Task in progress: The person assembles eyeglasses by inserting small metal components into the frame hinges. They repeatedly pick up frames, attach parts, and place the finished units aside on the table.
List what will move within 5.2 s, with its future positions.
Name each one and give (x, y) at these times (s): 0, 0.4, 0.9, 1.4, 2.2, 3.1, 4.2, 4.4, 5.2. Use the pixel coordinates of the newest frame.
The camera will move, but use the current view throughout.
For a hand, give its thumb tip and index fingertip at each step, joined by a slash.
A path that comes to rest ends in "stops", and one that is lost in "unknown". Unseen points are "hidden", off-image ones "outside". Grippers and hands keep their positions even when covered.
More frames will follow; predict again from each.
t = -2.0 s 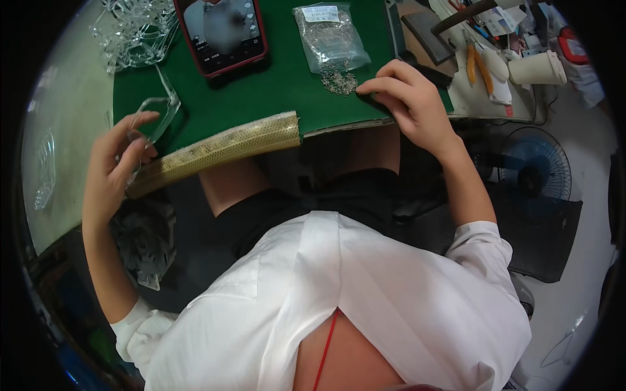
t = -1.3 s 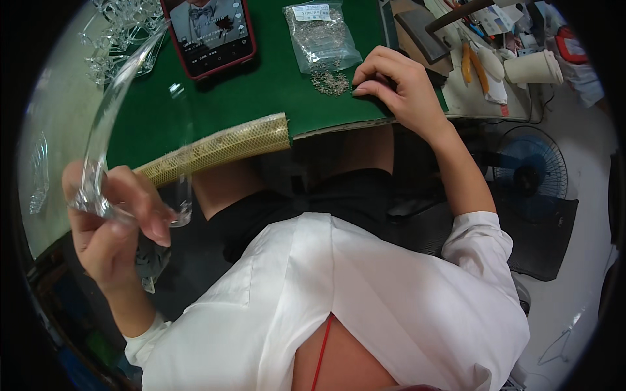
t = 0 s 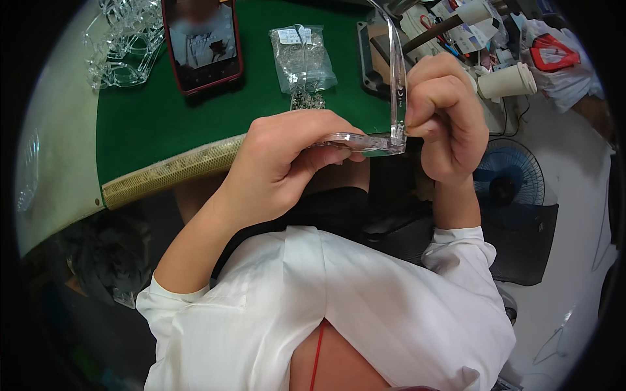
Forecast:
clear plastic eyeglass frame: (367, 140) (370, 140) (369, 140) (372, 140) (377, 137) (439, 19) (463, 17) (235, 99) (66, 251)
left hand: (335, 149)/(354, 141) (335, 149)/(358, 143) (328, 146)/(351, 139) (335, 148)/(355, 140) (342, 150)/(368, 145) (430, 42)/(437, 38) (443, 35)/(448, 10) (222, 185)/(235, 53) unknown
right hand: (400, 125)/(406, 106) (399, 122)/(407, 109) (397, 121)/(406, 111) (401, 124)/(406, 109) (420, 127)/(409, 106) (502, 59)/(496, 55) unknown

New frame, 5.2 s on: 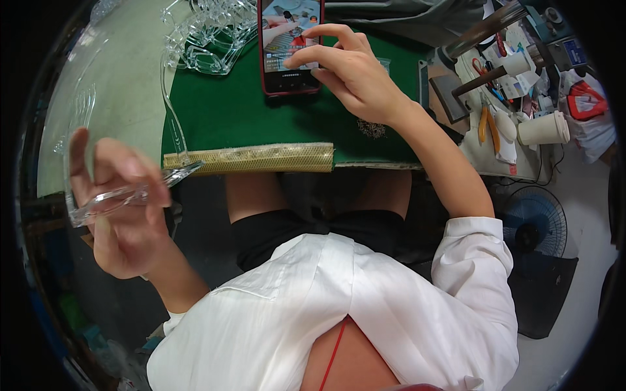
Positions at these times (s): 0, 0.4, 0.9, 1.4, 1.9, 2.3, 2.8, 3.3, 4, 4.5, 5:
clear plastic eyeglass frame: (127, 194) (167, 171) (245, 153) (254, 151) (255, 148) (254, 149) (256, 151) (263, 156) (381, 170) (418, 172) (419, 172)
left hand: (86, 222)/(86, 117) (159, 197)/(167, 89) (247, 185)/(230, 68) (257, 183)/(240, 72) (249, 175)/(242, 74) (246, 175)/(243, 74) (249, 175)/(243, 75) (254, 187)/(245, 76) (393, 190)/(376, 94) (430, 191)/(428, 119) (430, 189)/(426, 121)
right hand: (319, 70)/(296, 63) (381, 49)/(376, 35) (397, 139)/(395, 133) (397, 133)/(396, 128) (385, 130)/(391, 127) (394, 138)/(395, 130) (398, 139)/(399, 133) (392, 138)/(392, 132) (424, 118)/(423, 123) (430, 161)/(443, 145) (431, 156)/(442, 144)

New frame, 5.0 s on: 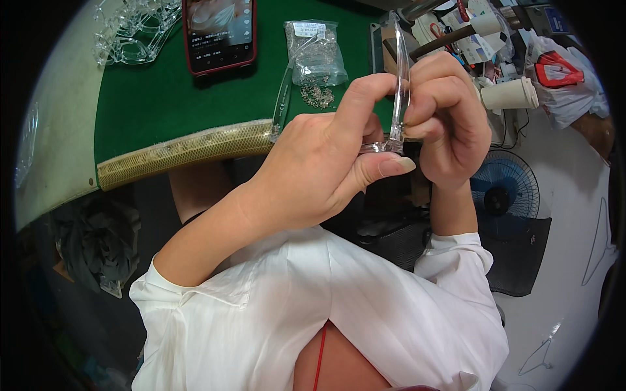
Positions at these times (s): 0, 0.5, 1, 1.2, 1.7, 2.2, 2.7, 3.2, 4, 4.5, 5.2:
clear plastic eyeglass frame: (379, 142) (380, 142) (386, 139) (388, 138) (422, 51) (463, 37) (466, 33) (377, 20) (52, 151) stops
clear plastic eyeglass frame: hidden hidden hidden hidden hidden hidden hidden hidden (139, 30) (118, 40) (85, 146)
left hand: (395, 161)/(385, 81) (400, 164)/(385, 82) (414, 162)/(388, 85) (413, 161)/(388, 84) (431, 86)/(434, 35) (463, 61)/(444, 56) (467, 52)/(447, 49) (389, 48)/(387, 35) (133, 42)/(120, 39) (109, 41)/(109, 31) (41, 141)/(58, 105)
right hand: (396, 122)/(408, 106) (396, 123)/(409, 108) (399, 125)/(413, 112) (399, 124)/(414, 111) (445, 72)/(432, 59) (495, 42)/(488, 41) unknown

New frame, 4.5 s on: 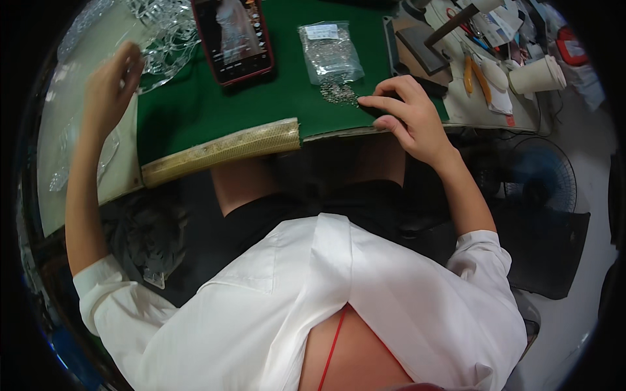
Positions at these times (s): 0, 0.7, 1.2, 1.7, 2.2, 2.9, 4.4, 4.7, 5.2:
clear plastic eyeglass frame: (147, 61) (130, 150) (172, 121) (339, 146) (377, 141) (377, 139) (381, 126) (382, 129) (391, 107)
left hand: (138, 62)/(137, 54) (87, 148)/(100, 119) (198, 143)/(157, 82) (357, 169)/(343, 59) (391, 172)/(388, 71) (394, 177)/(386, 69) (396, 166)/(396, 68) (394, 167)/(392, 65) (409, 144)/(395, 41)
right hand: (377, 117)/(368, 98) (370, 103)/(371, 97) (362, 101)/(368, 97) (406, 87)/(407, 86) (398, 134)/(413, 107) (404, 138)/(415, 105) (413, 127)/(417, 101) (408, 126)/(416, 98) (445, 133)/(431, 71)

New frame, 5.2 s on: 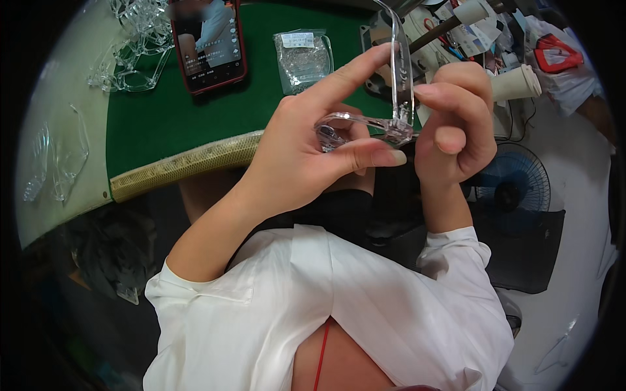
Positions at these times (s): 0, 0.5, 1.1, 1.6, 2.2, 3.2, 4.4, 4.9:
clear plastic eyeglass frame: (370, 122) (369, 123) (369, 122) (372, 119) (373, 120) (429, 49) (438, 30) (140, 196)
left hand: (388, 160)/(377, 53) (386, 158)/(375, 49) (387, 158)/(373, 53) (389, 154)/(376, 51) (389, 153)/(379, 48) (427, 69)/(430, 52) (453, 55)/(452, 28) (89, 137)/(83, 107)
right hand: (428, 152)/(415, 86) (413, 183)/(405, 87) (405, 183)/(403, 86) (405, 176)/(407, 78) (408, 175)/(404, 83) (464, 49)/(449, 29) unknown

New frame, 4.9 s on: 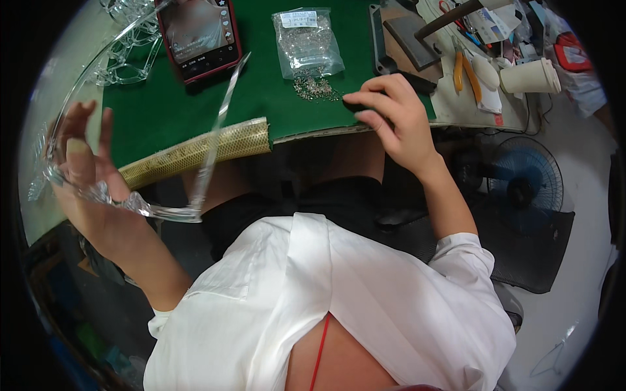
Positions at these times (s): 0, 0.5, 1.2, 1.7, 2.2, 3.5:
clear plastic eyeglass frame: (132, 195) (162, 196) (260, 148) (379, 133) (374, 137) (385, 132)
left hand: (75, 142)/(70, 111) (185, 229)/(166, 77) (278, 188)/(246, 29) (400, 160)/(389, 70) (397, 164)/(383, 65) (412, 165)/(389, 70)
right hand: (361, 115)/(355, 99) (352, 100)/(355, 94) (359, 93)/(362, 94) (386, 119)/(398, 100) (388, 117)/(402, 102) (398, 116)/(409, 100)

